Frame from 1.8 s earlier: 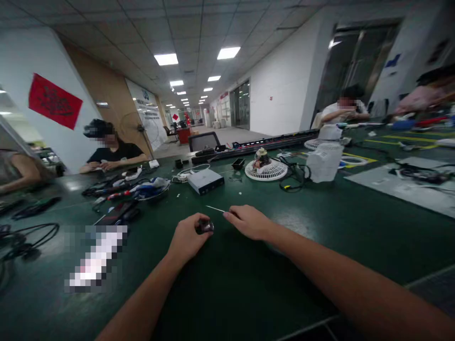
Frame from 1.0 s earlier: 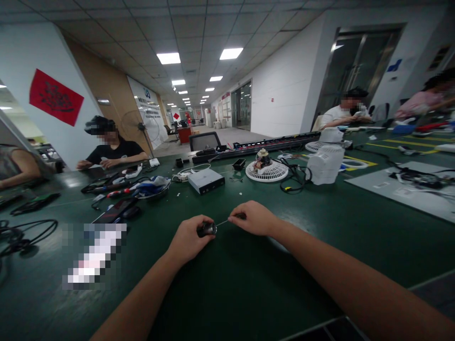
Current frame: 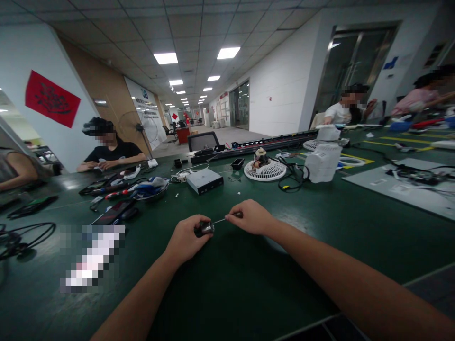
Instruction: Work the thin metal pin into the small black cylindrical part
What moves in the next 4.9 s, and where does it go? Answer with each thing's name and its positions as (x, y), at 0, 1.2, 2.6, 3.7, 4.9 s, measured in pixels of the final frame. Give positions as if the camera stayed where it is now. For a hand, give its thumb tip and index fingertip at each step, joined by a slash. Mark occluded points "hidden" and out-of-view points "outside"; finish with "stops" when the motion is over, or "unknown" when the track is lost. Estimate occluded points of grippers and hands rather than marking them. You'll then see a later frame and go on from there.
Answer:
small black cylindrical part: (203, 229) (197, 223) (201, 222) (205, 230) (213, 232)
thin metal screwdriver with amber handle: (230, 218) (217, 215) (228, 211) (230, 222) (231, 206)
left hand: (211, 235)/(212, 223) (201, 227)/(202, 218) (206, 227)/(200, 223) (210, 234)/(208, 230) (217, 238)/(222, 221)
right hand: (226, 217)/(231, 223) (218, 231)/(222, 229) (230, 210)/(238, 222) (226, 222)/(231, 229) (230, 224)/(226, 221)

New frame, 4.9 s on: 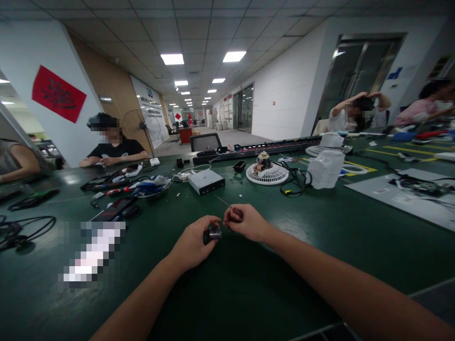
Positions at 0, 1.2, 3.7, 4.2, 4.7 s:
small black cylindrical part: (212, 233) (210, 234) (191, 218) stops
thin metal screwdriver with amber handle: (230, 207) (224, 222) (229, 218) stops
left hand: (216, 239)/(222, 222) (215, 242)/(218, 231) unknown
right hand: (229, 225)/(226, 223) (224, 236)/(222, 233) unknown

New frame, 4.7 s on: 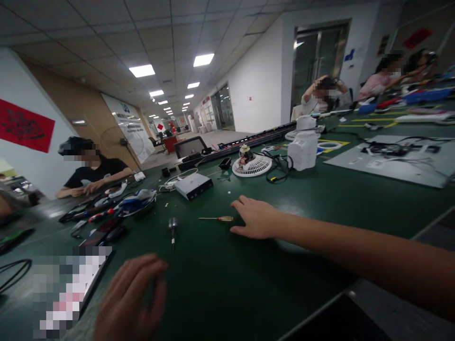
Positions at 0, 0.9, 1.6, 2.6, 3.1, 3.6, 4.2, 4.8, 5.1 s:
small black cylindrical part: (173, 229) (185, 222) (191, 224) hidden hidden (190, 224) (191, 224) (198, 227) (201, 228)
thin metal screwdriver with amber handle: (218, 219) (208, 212) (213, 210) (230, 195) (219, 197) (211, 203) (215, 199) stops
small round metal end cap: hidden hidden hidden hidden (214, 226) (212, 221) (209, 220) (206, 218) (207, 222)
left hand: (174, 257)/(169, 241) (187, 226)/(188, 214) (193, 229)/(198, 216) (200, 227)/(209, 222) (197, 227)/(206, 220) (193, 226)/(193, 214) (196, 225)/(193, 219) (203, 231)/(205, 220) (206, 234)/(206, 222)
right hand: (234, 234)/(231, 216) (213, 209)/(208, 210) (216, 206)/(213, 209) (224, 196)/(233, 204) (218, 213)/(224, 209) (216, 224)/(216, 216) (217, 220)/(219, 208) (211, 220)/(217, 210) (211, 221)/(219, 209)

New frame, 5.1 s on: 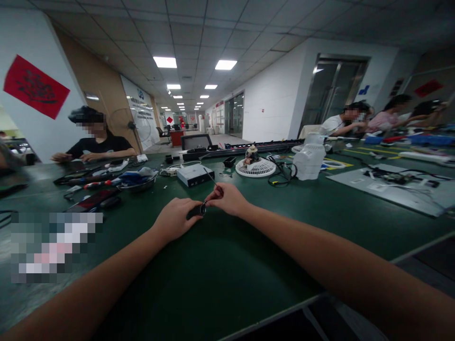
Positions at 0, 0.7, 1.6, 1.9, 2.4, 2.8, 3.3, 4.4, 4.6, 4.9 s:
small black cylindrical part: (197, 210) (199, 212) (189, 207) (190, 208) (191, 207) (191, 207) (190, 207) (192, 209) (195, 210) (195, 211)
thin metal screwdriver with amber handle: (215, 185) (211, 190) (212, 202) (212, 199) (212, 200) (213, 201) (213, 203) (214, 195) (214, 195) (210, 199)
left hand: (200, 217)/(203, 207) (201, 218)/(204, 207) (193, 210)/(194, 203) (195, 210)/(196, 203) (196, 211)/(197, 203) (196, 212)/(196, 204) (195, 210)/(195, 203) (196, 213)/(197, 204) (199, 217)/(201, 207) (198, 218)/(202, 207)
right hand: (208, 205)/(218, 195) (205, 210)/(213, 204) (213, 202)/(209, 200) (215, 200)/(210, 200) (216, 201)/(211, 203) (216, 201)/(211, 201) (215, 204)/(213, 200) (208, 209)/(215, 205) (206, 209)/(216, 204) (204, 210)/(215, 207)

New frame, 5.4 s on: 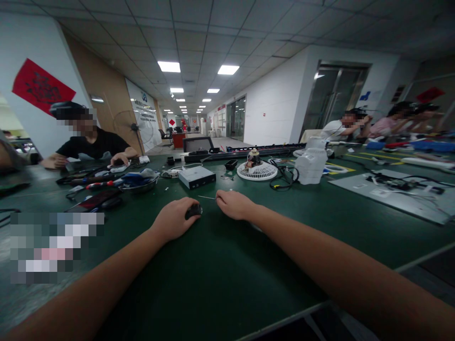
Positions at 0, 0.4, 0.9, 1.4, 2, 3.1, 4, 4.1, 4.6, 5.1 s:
thin metal screwdriver with amber handle: (215, 199) (214, 203) (217, 205) (217, 196) (218, 190) (212, 194) (213, 202) (213, 202) (215, 208) (217, 200)
small round metal end cap: hidden hidden (203, 209) (207, 224) (210, 207) (205, 211) hidden hidden hidden (214, 216)
right hand: (216, 200)/(217, 202) (217, 203)/(213, 204) (218, 205)/(215, 210) (211, 210)/(221, 207) (212, 209)/(223, 202) (207, 211)/(219, 206) (215, 203)/(213, 204) (214, 204)/(212, 206) (215, 207)/(213, 211) (213, 208)/(220, 208)

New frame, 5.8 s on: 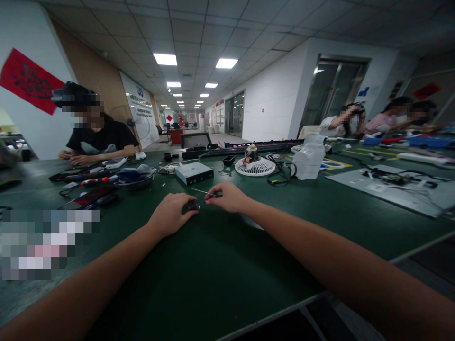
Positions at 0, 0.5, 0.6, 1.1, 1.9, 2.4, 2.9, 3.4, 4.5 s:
thin metal screwdriver with amber handle: (209, 193) (204, 198) (207, 196) (207, 196) (210, 201) (212, 206) (217, 193) (210, 192) (207, 188)
left hand: (196, 212)/(196, 202) (198, 216)/(200, 203) (197, 216)/(200, 204) (197, 216)/(200, 205) (195, 211)/(197, 202) (195, 212)/(199, 201) (195, 206)/(196, 200) (191, 202)/(190, 206) (200, 218)/(194, 212)
right hand: (207, 204)/(205, 202) (202, 208)/(204, 201) (203, 208)/(207, 200) (199, 208)/(206, 206) (214, 201)/(211, 203) (217, 203)/(211, 208) (212, 200)/(217, 199) (208, 204)/(209, 203) (199, 204)/(199, 203)

